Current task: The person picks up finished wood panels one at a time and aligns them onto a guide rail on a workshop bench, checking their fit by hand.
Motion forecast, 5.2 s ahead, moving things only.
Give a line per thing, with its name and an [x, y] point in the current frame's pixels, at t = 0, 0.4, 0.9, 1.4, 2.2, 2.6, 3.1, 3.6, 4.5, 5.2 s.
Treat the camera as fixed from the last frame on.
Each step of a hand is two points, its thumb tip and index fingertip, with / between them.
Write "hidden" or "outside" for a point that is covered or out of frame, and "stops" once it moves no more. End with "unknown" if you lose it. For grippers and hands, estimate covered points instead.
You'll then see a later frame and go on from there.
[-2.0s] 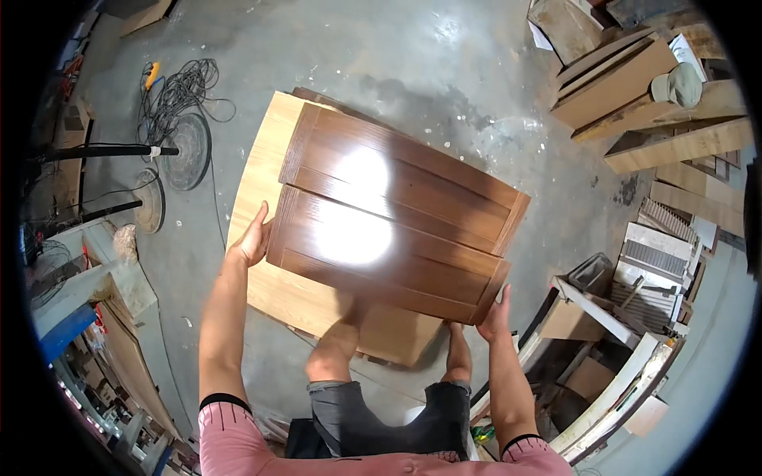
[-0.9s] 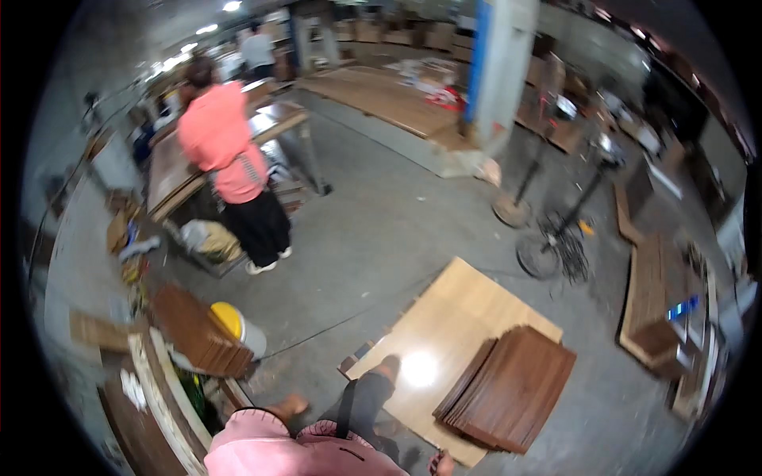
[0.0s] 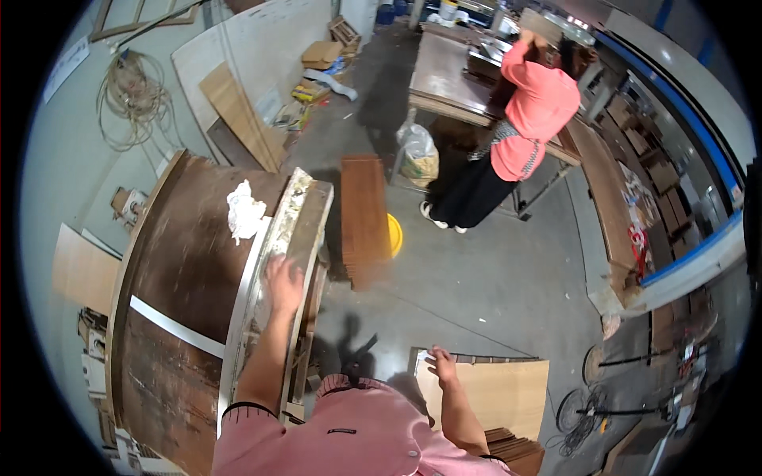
brown wood door panel: [364, 212] [364, 212] [379, 225] [339, 220] [200, 297] [204, 306] stops
left hand: [297, 275]/[289, 263] [278, 289]/[248, 268] [283, 295]/[254, 279] [257, 300]/[244, 292] [221, 347]/[207, 348] [213, 344]/[201, 346] [181, 310]/[160, 321] stops
right hand: [436, 349]/[431, 347] [390, 260]/[401, 255] [392, 245]/[401, 245] [360, 257]/[362, 243] [212, 299]/[205, 277] [214, 301]/[203, 289] [178, 286]/[172, 276] stops

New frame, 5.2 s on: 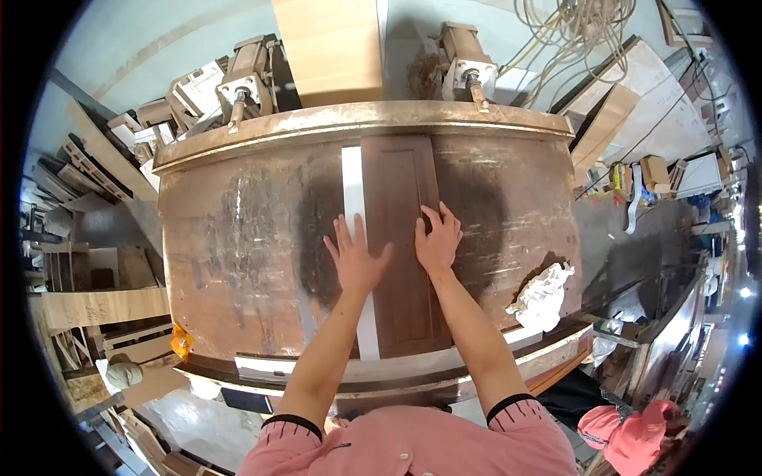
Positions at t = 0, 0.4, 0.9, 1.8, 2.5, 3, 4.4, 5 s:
brown wood door panel: [405, 245] [405, 248] [406, 249] [407, 249] [406, 251] [408, 261] [187, 337] [193, 322]
right hand: [421, 223]/[425, 208] [421, 222]/[426, 209] [420, 223]/[426, 209] [421, 222]/[426, 210] [422, 219]/[427, 207] [425, 280]/[451, 259] [321, 292]/[329, 271] [373, 315]/[385, 296]

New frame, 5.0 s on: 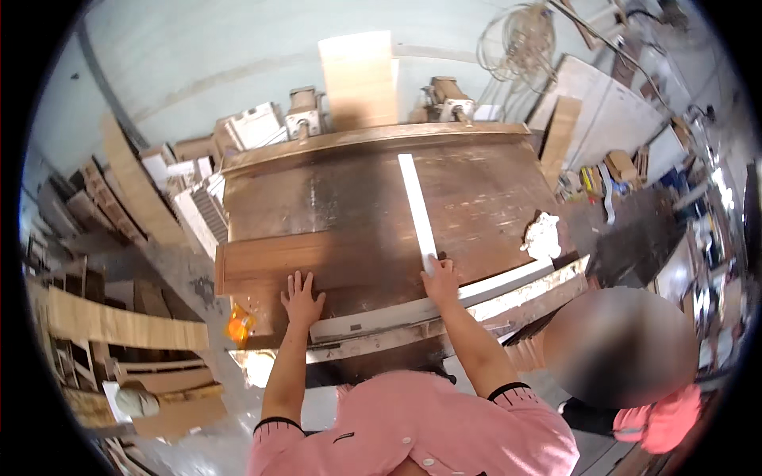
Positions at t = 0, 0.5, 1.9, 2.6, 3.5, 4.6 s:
brown wood door panel: [289, 264] [317, 265] [309, 262] stops
brown wood door panel: [577, 316] [577, 316] [595, 286] [569, 260] [539, 252] [446, 217]
white flat strip: [419, 214] [437, 219] [479, 218] [479, 218] [479, 218] [423, 214]
left hand: [323, 297]/[311, 276] [361, 306]/[351, 291] [472, 275]/[469, 262] [513, 308]/[502, 306] [476, 296]/[469, 286] [443, 268]/[424, 253]
right hand: [425, 277]/[432, 259] [425, 289]/[429, 269] [573, 338]/[576, 337] [639, 214]/[636, 204] [618, 206]/[595, 218] [469, 242]/[475, 224]

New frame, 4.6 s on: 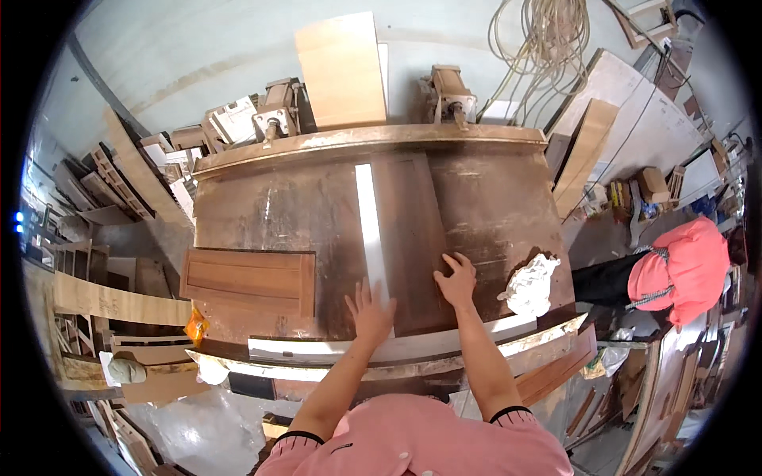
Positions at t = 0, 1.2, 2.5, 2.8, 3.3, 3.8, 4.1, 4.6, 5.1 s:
left hand: [395, 304]/[377, 283] [401, 232]/[374, 205] [390, 241]/[368, 213] unknown
right hand: [433, 276]/[447, 255] [425, 212]/[431, 201] [418, 217]/[423, 207] stops

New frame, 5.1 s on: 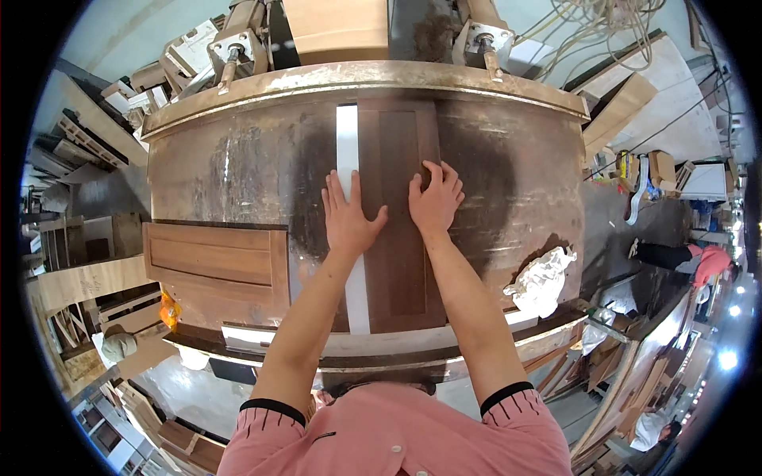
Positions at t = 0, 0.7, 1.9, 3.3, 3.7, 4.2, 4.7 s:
brown wood door panel: [401, 214] [399, 211] [397, 195] [214, 261] stops
brown wood door panel: hidden [538, 358] [538, 358] [457, 301] [444, 269] [416, 205] [409, 205]
white flat strip: [351, 218] [347, 219] hidden [344, 251] [346, 222] stops
left hand: [381, 208]/[353, 170] [364, 264]/[344, 231] [338, 292]/[348, 259] [367, 334]/[350, 297] [366, 297]/[353, 266] [352, 316]/[346, 292] [299, 334]/[293, 323]
right hand: [419, 179]/[429, 164] [418, 275]/[447, 245] [436, 351]/[451, 319] [459, 383]/[472, 366] [461, 335]/[476, 316] [438, 255]/[464, 230] [511, 304]/[521, 299]

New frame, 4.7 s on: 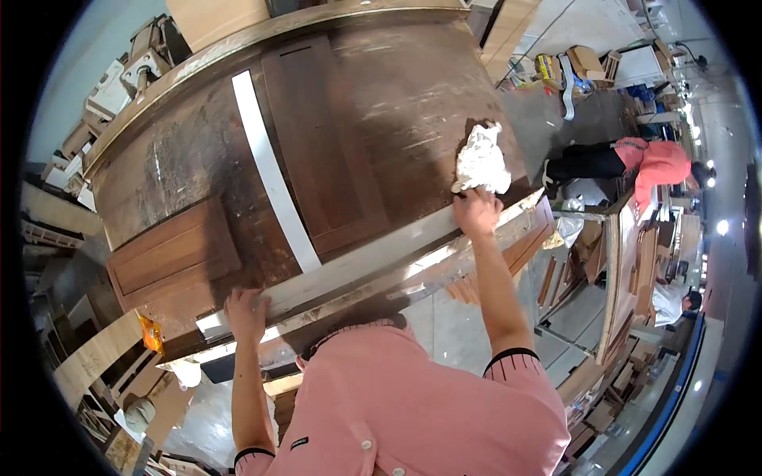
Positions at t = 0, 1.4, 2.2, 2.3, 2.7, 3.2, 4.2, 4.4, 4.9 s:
brown wood door panel: [324, 143] [313, 155] stops
long metal guide rail: [351, 264] [325, 280] stops
left hand: [266, 302]/[257, 293] [285, 224]/[271, 203] [292, 150]/[249, 132] stops
right hand: [458, 200]/[466, 192] [341, 180]/[339, 163] [312, 117]/[316, 102] stops

